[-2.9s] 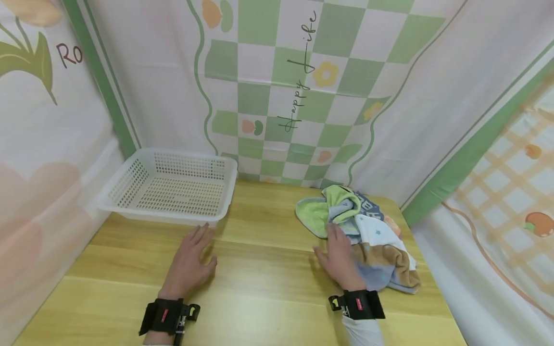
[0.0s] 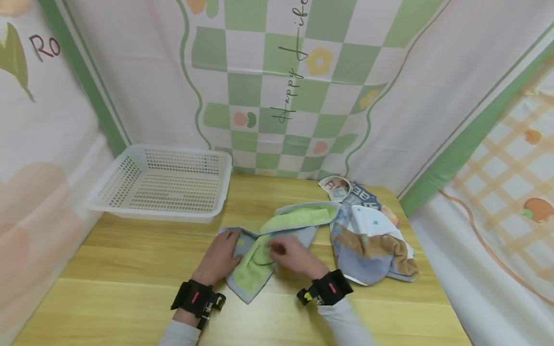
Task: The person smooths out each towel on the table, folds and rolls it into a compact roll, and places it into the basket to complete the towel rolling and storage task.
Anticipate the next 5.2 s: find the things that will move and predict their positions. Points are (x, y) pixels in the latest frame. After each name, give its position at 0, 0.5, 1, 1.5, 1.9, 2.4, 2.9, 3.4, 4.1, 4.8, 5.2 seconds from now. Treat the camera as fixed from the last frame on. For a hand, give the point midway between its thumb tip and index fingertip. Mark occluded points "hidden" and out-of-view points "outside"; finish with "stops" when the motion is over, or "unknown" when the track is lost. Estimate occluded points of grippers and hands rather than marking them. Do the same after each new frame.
green and gray towel: (270, 240) (274, 243) (277, 247) (296, 213) (293, 243) (283, 257) (287, 259) (287, 260) (288, 260) (294, 251) (297, 251)
pile of white, brown and blue patterned towels: (372, 235) (372, 235) (372, 235) (372, 235) (372, 235) (372, 235) (372, 222) (373, 212) stops
left hand: (249, 244) (247, 231) (258, 226) (258, 195) (242, 259) (247, 247) (247, 252) (244, 254) (248, 236) stops
right hand: (279, 251) (316, 233) (333, 209) (357, 206) (347, 267) (335, 270) (368, 244) (360, 226) (348, 229) (380, 231) (391, 264)

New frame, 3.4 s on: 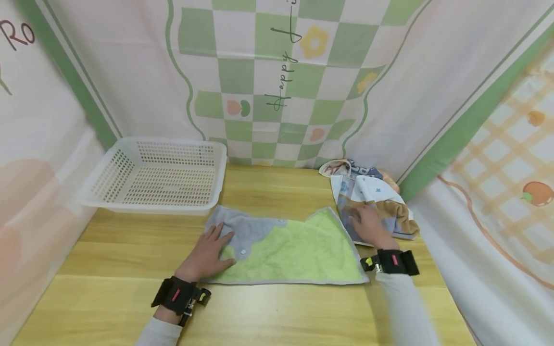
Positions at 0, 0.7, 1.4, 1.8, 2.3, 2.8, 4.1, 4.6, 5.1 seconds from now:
green and gray towel: (286, 252) (286, 252) (293, 242) (296, 242) (296, 246) (291, 248) (298, 237) (294, 246) (294, 250)
left hand: (241, 247) (245, 228) (244, 227) (243, 226) (247, 213) (247, 211) (250, 203) (244, 229) (234, 252)
right hand: (359, 216) (346, 219) (379, 220) (389, 252) (380, 233) (352, 210) (379, 205) (374, 237) (366, 275)

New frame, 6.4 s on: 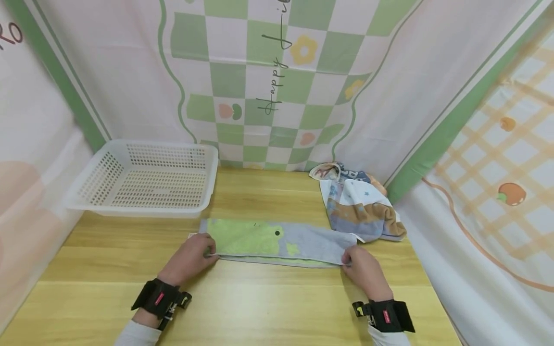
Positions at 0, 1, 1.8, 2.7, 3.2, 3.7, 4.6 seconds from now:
green and gray towel: (279, 243) (279, 250) (279, 252) (280, 251) (289, 243) (297, 238) (279, 236)
left hand: (224, 261) (226, 264) (230, 247) (230, 252) (239, 249) (254, 245) (277, 224)
right hand: (353, 266) (294, 271) (362, 259) (363, 248) (370, 225) (371, 209) (302, 208)

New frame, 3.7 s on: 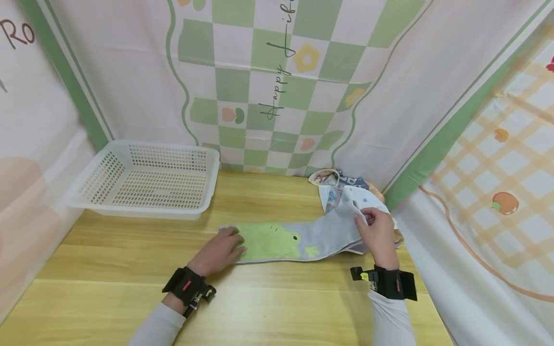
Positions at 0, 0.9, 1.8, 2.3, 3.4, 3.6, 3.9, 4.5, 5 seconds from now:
green and gray towel: (296, 241) (279, 239) (271, 242) (274, 237) (262, 239) (262, 242) (260, 241) (263, 235) (265, 233)
left hand: (253, 248) (276, 228) (267, 248) (266, 236) (250, 245) (251, 250) (255, 247) (265, 233) (269, 229)
right hand: (369, 215) (302, 212) (294, 232) (314, 227) (294, 244) (294, 246) (294, 252) (287, 257) (279, 260)

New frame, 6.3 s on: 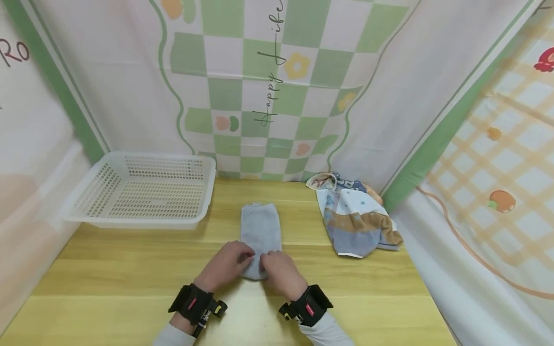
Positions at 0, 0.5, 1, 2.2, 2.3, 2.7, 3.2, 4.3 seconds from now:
left hand: (262, 260) (266, 272) (266, 257) stops
right hand: (275, 276) (274, 268) (276, 260) (274, 257) (275, 258) (273, 255) stops

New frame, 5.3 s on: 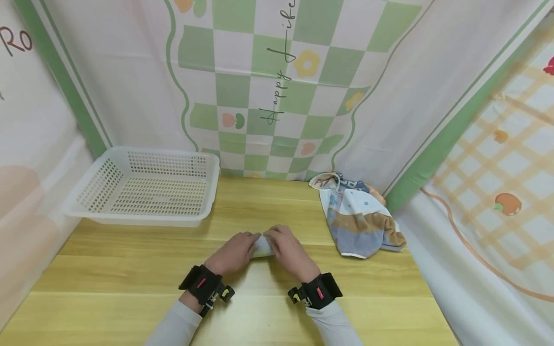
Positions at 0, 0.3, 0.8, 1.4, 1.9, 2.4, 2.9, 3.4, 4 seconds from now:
green and gray towel: (262, 247) (261, 243) (260, 248) (257, 238) (226, 186) (185, 166) (194, 171) (198, 185) hidden
left hand: (267, 242) (267, 236) (268, 251) (261, 246) (231, 199) (188, 172) (196, 178) (201, 192) (234, 183)
right hand: (274, 242) (273, 245) (273, 248) (267, 240) (241, 184) (210, 200) (211, 208) (212, 208) (225, 209)

